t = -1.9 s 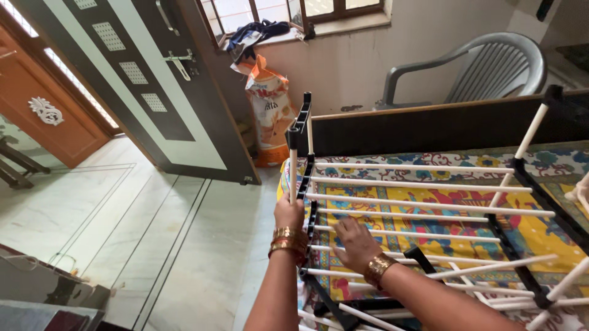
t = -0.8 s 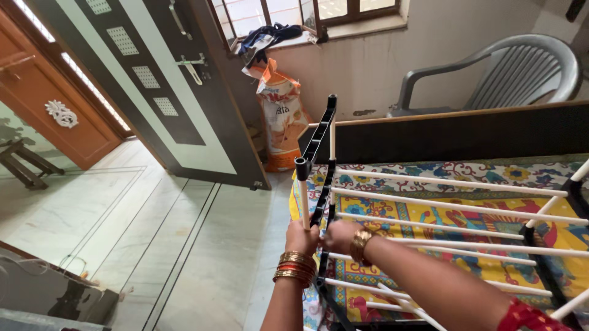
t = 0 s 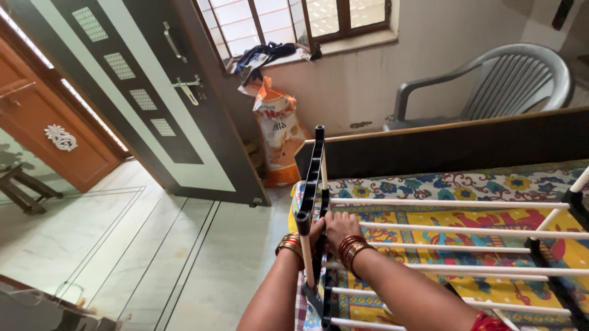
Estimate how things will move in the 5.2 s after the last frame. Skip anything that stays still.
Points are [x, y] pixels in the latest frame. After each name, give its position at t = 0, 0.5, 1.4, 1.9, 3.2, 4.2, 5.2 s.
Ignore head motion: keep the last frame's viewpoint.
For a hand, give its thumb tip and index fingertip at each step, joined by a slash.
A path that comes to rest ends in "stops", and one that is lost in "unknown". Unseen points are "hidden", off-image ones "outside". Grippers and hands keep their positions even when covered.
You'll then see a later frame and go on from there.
black and white plastic rod rack: [442, 241] [447, 246] [450, 249] [446, 251] [444, 250] [442, 243] [463, 258]
left hand: [325, 214]/[320, 212] [327, 214]/[328, 222] [324, 216]/[323, 226] [327, 213]/[322, 217] [326, 210]/[328, 224] [321, 208]/[326, 218] [346, 313]/[331, 291]
right hand: [330, 235]/[334, 220] [328, 232]/[333, 229] [326, 239]/[331, 239] [339, 216]/[339, 208] [332, 213]/[341, 215] [337, 223]/[341, 215] outside

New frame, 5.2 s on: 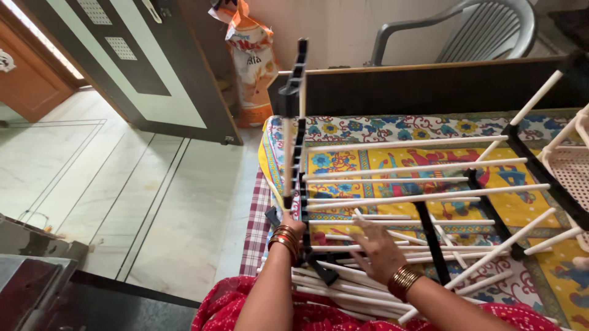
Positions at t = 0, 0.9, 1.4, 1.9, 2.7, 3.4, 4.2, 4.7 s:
black and white plastic rod rack: [410, 179] [421, 126] [397, 131] [398, 138] [399, 141] [396, 161] [396, 161] [397, 171]
long white plastic rod: [480, 264] [480, 264] [480, 264] [455, 190] [419, 192] [379, 259] stops
left hand: [307, 224]/[296, 208] [286, 156]/[290, 165] [286, 161]/[279, 163] [291, 159]/[281, 163] [290, 158]/[284, 158] [281, 148]/[285, 161] [292, 166]/[293, 174] [293, 167]/[294, 173]
right hand: [356, 252]/[351, 231] [328, 185]/[338, 180] [389, 163]/[389, 142] [457, 170]/[449, 176] [426, 192]/[421, 198] [331, 186]/[323, 174] [289, 184]/[299, 182] [293, 184]/[306, 186]

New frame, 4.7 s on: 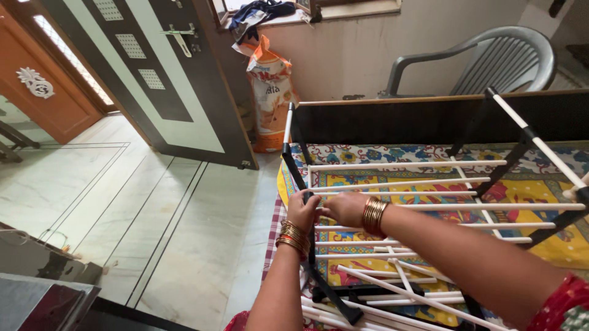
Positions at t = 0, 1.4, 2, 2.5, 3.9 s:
black and white plastic rod rack: [428, 202] [432, 192] [448, 179] [457, 184] [452, 190]
left hand: [319, 196]/[319, 202] [319, 209]/[316, 208] [344, 183]/[341, 185] [360, 185]/[355, 194] [341, 203]/[339, 210]
right hand: [319, 214]/[332, 215] [319, 222]/[327, 223] [338, 202]/[343, 203] [347, 204]/[336, 199] [342, 215]/[340, 213]

